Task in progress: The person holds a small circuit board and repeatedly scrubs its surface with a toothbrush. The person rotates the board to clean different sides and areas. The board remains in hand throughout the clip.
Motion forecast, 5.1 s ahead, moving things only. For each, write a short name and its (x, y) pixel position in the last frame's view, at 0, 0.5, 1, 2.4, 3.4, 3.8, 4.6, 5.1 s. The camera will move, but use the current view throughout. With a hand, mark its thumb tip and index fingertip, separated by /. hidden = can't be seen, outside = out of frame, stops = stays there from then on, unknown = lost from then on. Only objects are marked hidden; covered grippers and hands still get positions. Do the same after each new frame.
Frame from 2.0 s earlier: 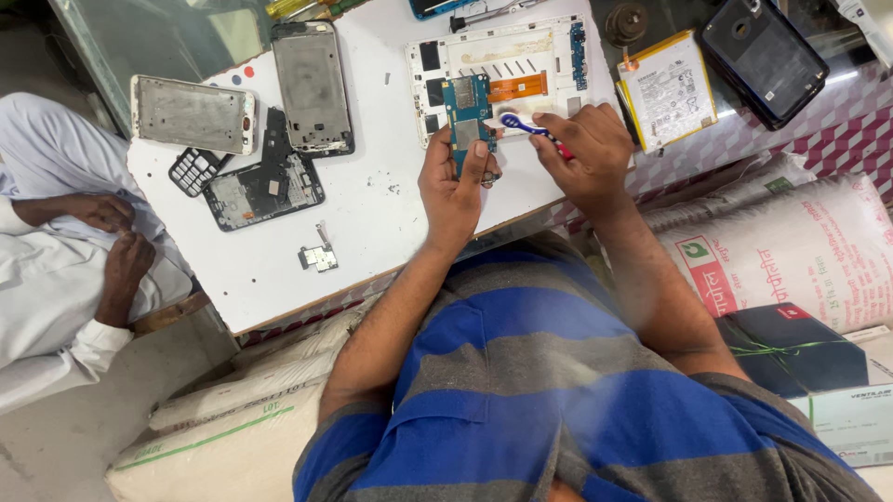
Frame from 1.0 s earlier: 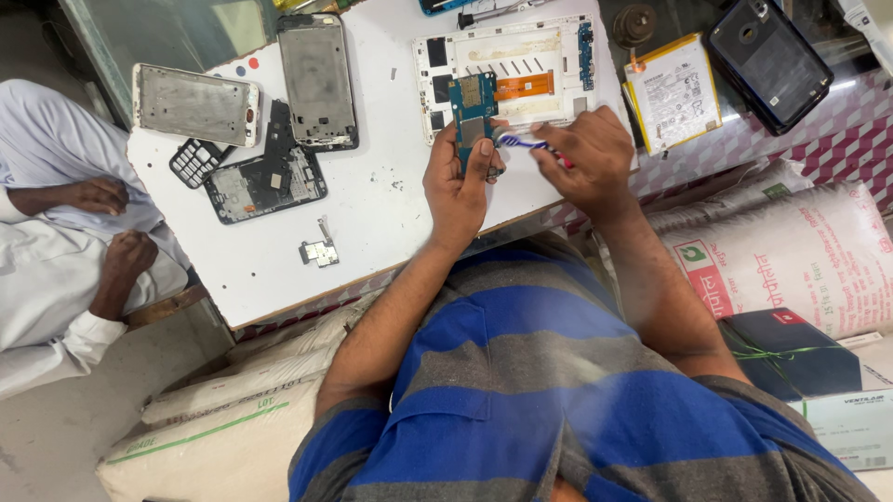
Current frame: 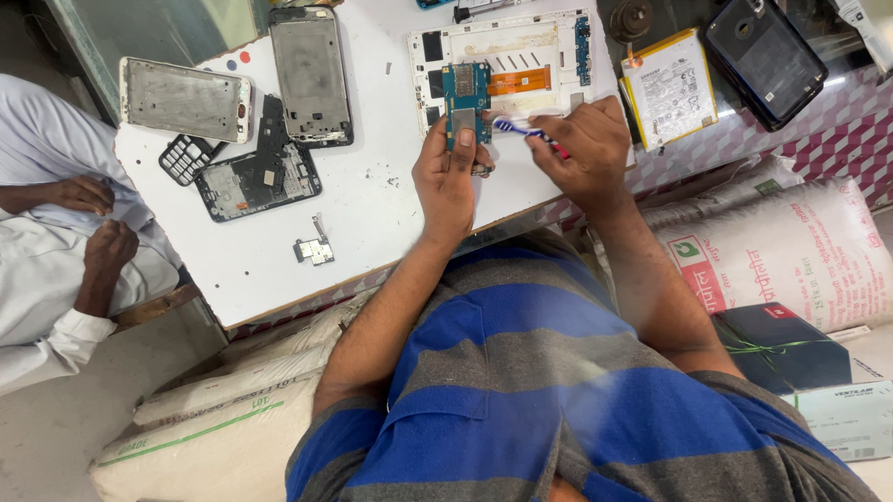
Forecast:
small blue circuit board: (465, 112) (470, 111) (471, 114) (496, 120) (508, 128) (502, 122) (497, 124) (491, 123)
blue and red toothbrush: (536, 135) (530, 147) (543, 134) (550, 109) (532, 146) (550, 116) (543, 125) (550, 110)
left hand: (467, 133)/(477, 111) (470, 133)/(479, 109) (472, 135)/(479, 112) (493, 138)/(505, 115) (506, 141)/(509, 121) (502, 140)/(513, 125) (493, 138)/(508, 123) (485, 138)/(498, 118)
right hand: (530, 134)/(536, 123) (521, 153)/(529, 138) (530, 135)/(536, 119) (547, 114)/(541, 90) (531, 143)/(518, 134) (550, 114)/(539, 98) (548, 128)/(530, 107) (548, 116)/(539, 95)

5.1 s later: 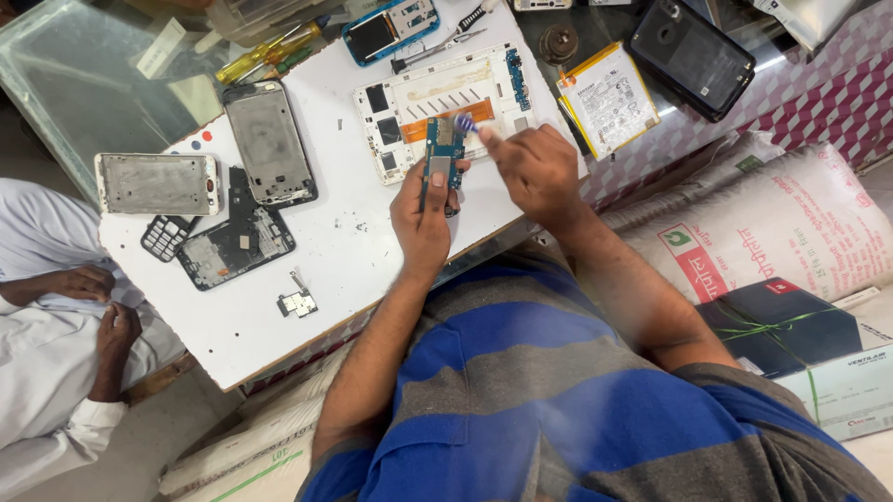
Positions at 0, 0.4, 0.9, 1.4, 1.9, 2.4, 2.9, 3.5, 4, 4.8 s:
blue and red toothbrush: (491, 141) (480, 166) (484, 165) (483, 164) (483, 166) (481, 174) (481, 166) (491, 158) (489, 163) (492, 147)
right hand: (491, 145)/(477, 129) (479, 167)/(469, 161) (480, 164)/(467, 157) (474, 165)/(475, 167) (481, 168)/(475, 170) (484, 175)/(470, 169) (477, 169)/(465, 157) (490, 158)/(480, 146) (484, 163)/(476, 152) (496, 155)/(482, 134)

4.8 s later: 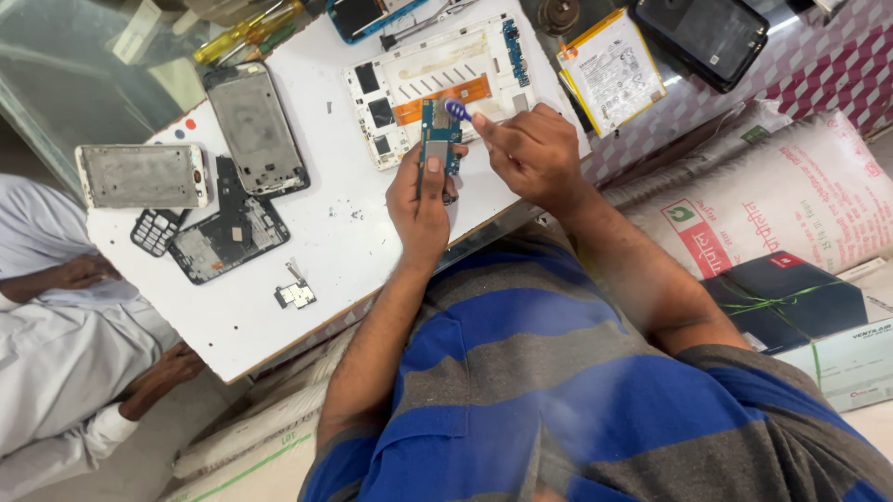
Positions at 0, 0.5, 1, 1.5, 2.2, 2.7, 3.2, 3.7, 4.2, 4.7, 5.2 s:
small blue circuit board: (438, 144) (439, 146) (443, 145) (441, 146) (442, 139) (433, 143) (430, 145) (429, 144) (429, 146) (429, 146) (420, 137)
blue and red toothbrush: (486, 130) (485, 136) (482, 140) (480, 151) (483, 136) (481, 138) (474, 137) (476, 137) (479, 136) (482, 129) (474, 135)
left hand: (432, 161)/(446, 140) (432, 161)/(447, 140) (438, 161)/(455, 141) (435, 160)/(446, 136) (435, 154)/(455, 140) (429, 160)/(447, 144) (425, 160)/(442, 142) (424, 159)/(440, 138) (423, 162)/(438, 139) (424, 162)/(437, 138) (439, 167)/(424, 129)
right hand: (490, 138)/(474, 117) (485, 140)/(469, 123) (484, 143)/(471, 138) (476, 150)/(464, 151) (485, 139)/(468, 122) (477, 138)/(465, 124) (476, 141)/(458, 124) (475, 138)/(460, 122) (476, 138)/(463, 122) (481, 133)/(472, 118) (473, 142)/(457, 124)

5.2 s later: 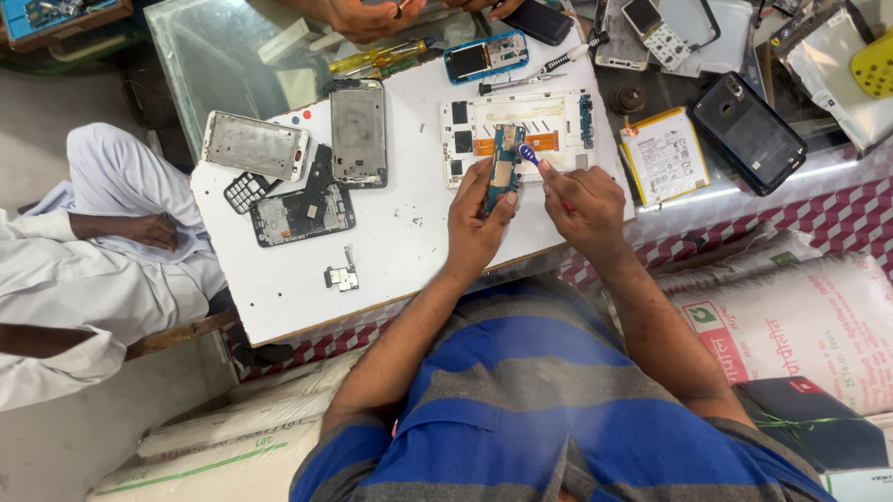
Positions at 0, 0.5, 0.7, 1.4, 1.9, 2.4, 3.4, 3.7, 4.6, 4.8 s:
small blue circuit board: (504, 166) (501, 162) (501, 159) (503, 155) (493, 150) (516, 144) stops
blue and red toothbrush: (550, 176) (553, 174) (554, 175) (516, 202) (528, 199) (518, 197) (525, 189) (525, 189) (516, 203) (520, 191)
left hand: (514, 194)/(507, 161) (489, 177)/(508, 162) (482, 180)/(500, 149) (447, 170)/(497, 140) (446, 164)/(486, 137) (459, 164)/(499, 138) (486, 173)/(509, 146) (477, 171)/(507, 144) (463, 166)/(506, 145) (460, 170)/(500, 143)
right hand: (545, 183)/(539, 163) (548, 182)/(545, 159) (548, 183)/(545, 161) (515, 211)/(500, 194) (523, 204)/(512, 189) (518, 206)/(507, 188) (525, 197)/(518, 179) (520, 200)/(513, 184) (514, 209)/(502, 190) (519, 200)/(509, 182)

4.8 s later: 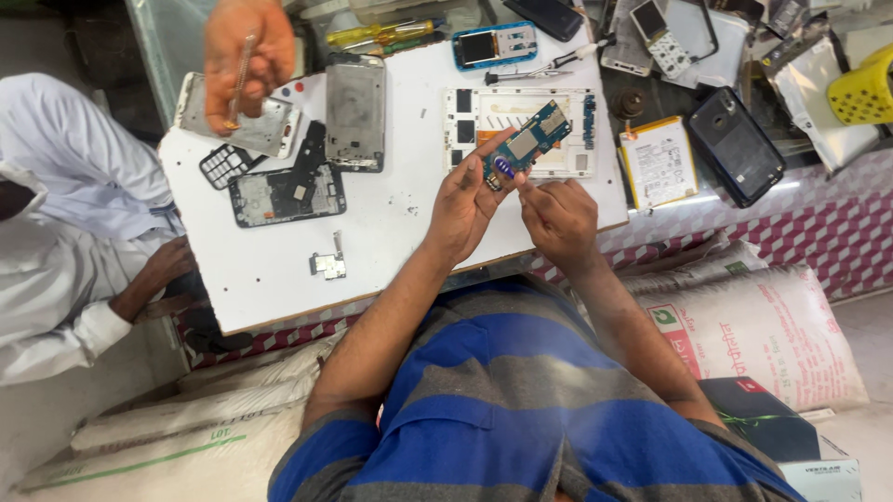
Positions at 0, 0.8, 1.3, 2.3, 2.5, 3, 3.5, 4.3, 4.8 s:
small blue circuit board: (527, 141) (522, 143) (504, 127) (513, 133) stops
blue and red toothbrush: (527, 185) (515, 200) (512, 202) (541, 177) (533, 182) (524, 189) (523, 191) (546, 182) (550, 168)
left hand: (470, 159)/(509, 135) (460, 151)/(507, 133) (463, 155)/(483, 126) (481, 160)/(497, 129) stops
right hand: (524, 194)/(518, 174) (513, 210)/(501, 191) (515, 211)/(502, 195) (536, 182)/(535, 160) (529, 192)/(524, 170) (519, 198)/(517, 188) (521, 198)/(514, 179) (538, 183)/(538, 160) (543, 170)/(540, 168)

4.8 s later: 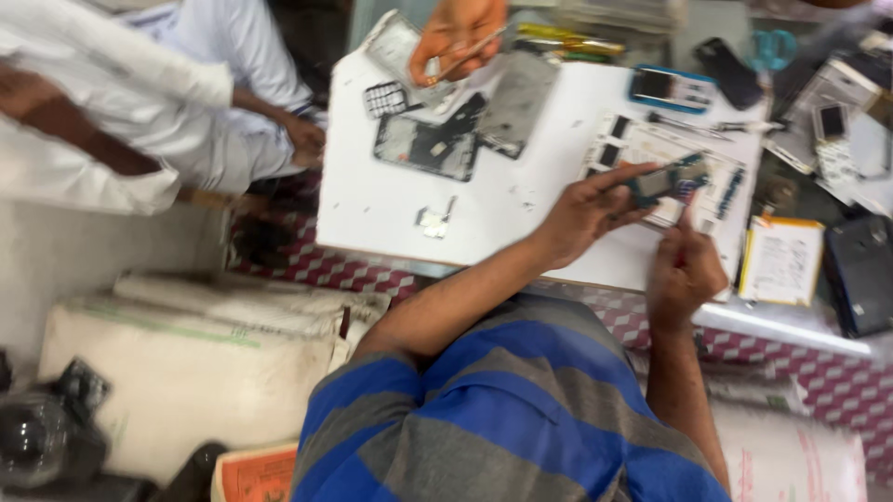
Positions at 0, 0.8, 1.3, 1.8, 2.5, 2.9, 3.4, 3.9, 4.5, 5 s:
blue and red toothbrush: (684, 224) (680, 221) (661, 228) (677, 225) (684, 223) (675, 226) (692, 222) (682, 225) (687, 231) (678, 232)
right hand: (675, 224)/(675, 221) (671, 223)/(682, 205) (656, 230)/(663, 214) (666, 228)/(671, 211) (673, 224)/(684, 209) (667, 223)/(676, 209) (680, 222)/(697, 203) (670, 229)/(687, 210) (675, 229)/(674, 227) (666, 231)/(683, 211)

